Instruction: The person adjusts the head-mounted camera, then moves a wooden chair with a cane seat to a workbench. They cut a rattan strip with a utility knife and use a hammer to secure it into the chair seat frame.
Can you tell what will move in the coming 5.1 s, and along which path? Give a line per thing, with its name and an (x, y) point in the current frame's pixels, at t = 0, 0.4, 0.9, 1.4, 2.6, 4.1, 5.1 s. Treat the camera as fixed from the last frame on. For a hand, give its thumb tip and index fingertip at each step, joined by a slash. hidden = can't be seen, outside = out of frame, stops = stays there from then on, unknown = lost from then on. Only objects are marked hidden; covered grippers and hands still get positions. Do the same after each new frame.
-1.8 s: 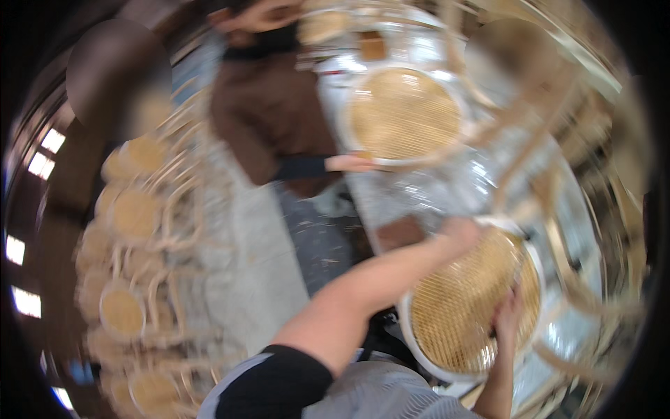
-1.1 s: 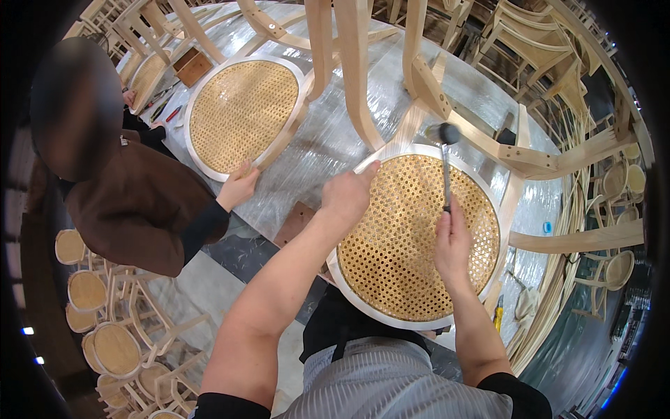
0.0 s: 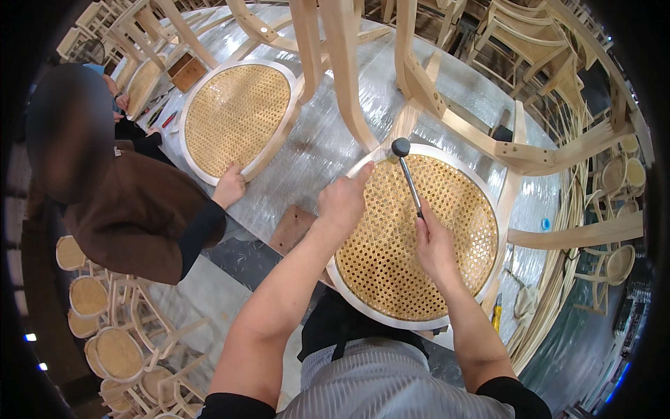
rubber mallet with metal handle: (411, 185) (434, 177) (406, 189) (413, 189) (418, 191) (441, 186) (505, 228)
left hand: (352, 192)/(370, 162) (346, 199)/(365, 168) (345, 199)/(364, 167) (345, 212)/(357, 174) (340, 217)/(353, 181) (331, 213)/(344, 186) (332, 214)/(341, 200)
right hand: (422, 221)/(424, 198) (424, 223)/(432, 197) (417, 224)/(420, 201) (413, 229)/(420, 203) (410, 236)/(415, 208) (434, 235)/(437, 216) (496, 255)/(492, 260)

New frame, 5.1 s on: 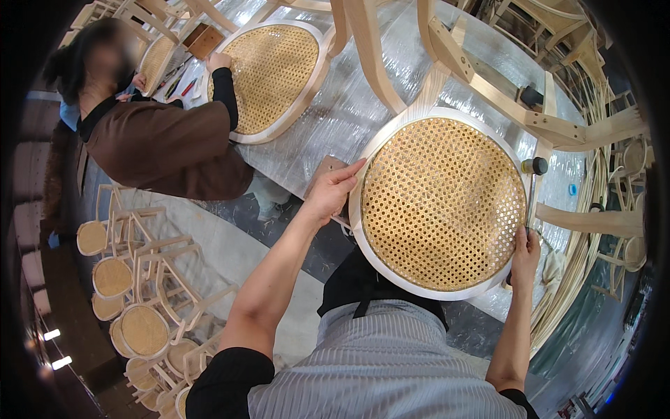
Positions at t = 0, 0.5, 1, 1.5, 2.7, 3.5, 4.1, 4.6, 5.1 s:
rubber mallet with metal handle: (532, 199) (528, 198) (517, 197) (434, 166) (425, 156) (429, 158) (415, 171) (437, 163) (415, 175)
left hand: (357, 178)/(366, 163) (353, 182)/(363, 163) (358, 185)/(363, 166) (366, 187)/(369, 168) (360, 216)/(362, 179) (366, 189)/(374, 156) (367, 192)/(375, 155) (363, 208)/(369, 169) (365, 210)/(372, 170)
right hand: (522, 227)/(517, 231) (518, 227)/(515, 232) (505, 234)/(507, 230) (429, 206)/(429, 204) (436, 196)/(436, 193) (439, 196)/(439, 198) (428, 201)/(435, 206) (436, 206)/(437, 207) (433, 200)/(441, 201)

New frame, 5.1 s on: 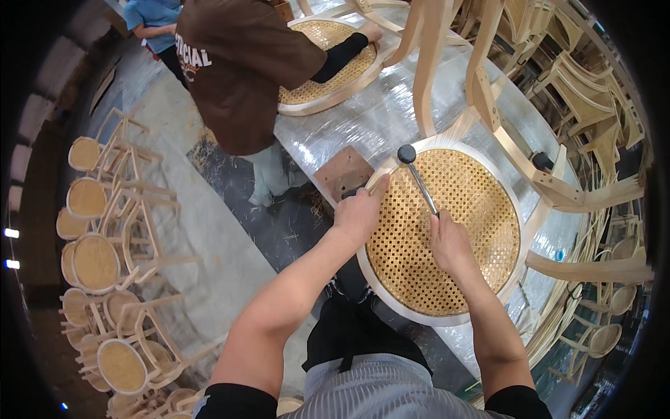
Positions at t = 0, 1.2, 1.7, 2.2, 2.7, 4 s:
left hand: (366, 207)/(384, 173) (362, 224)/(371, 191) (361, 227)/(371, 193) (365, 236)/(372, 199) (368, 237)/(372, 199) (372, 246)/(369, 210)
right hand: (433, 215)/(439, 220) (434, 218)/(441, 225) (439, 222)/(444, 227) (440, 218)/(449, 224) (448, 200)/(456, 202) (445, 195)/(455, 193)

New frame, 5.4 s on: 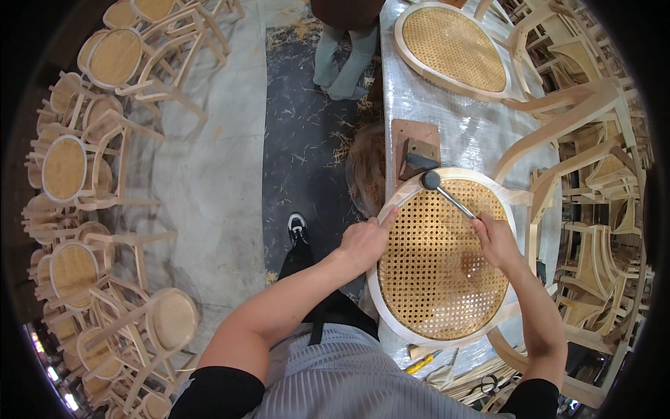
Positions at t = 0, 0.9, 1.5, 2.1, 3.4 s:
rubber mallet with metal handle: (455, 201) (446, 211) (449, 214) (440, 216) (432, 224)
left hand: (383, 236)/(393, 205) (388, 242)/(392, 209) (386, 247)/(391, 212) (374, 262)/(379, 232) (372, 275)/(378, 241)
right hand: (475, 221)/(480, 227) (465, 226)/(473, 230) (465, 231)/(468, 234) (461, 236)/(467, 244) (454, 246)/(461, 248)

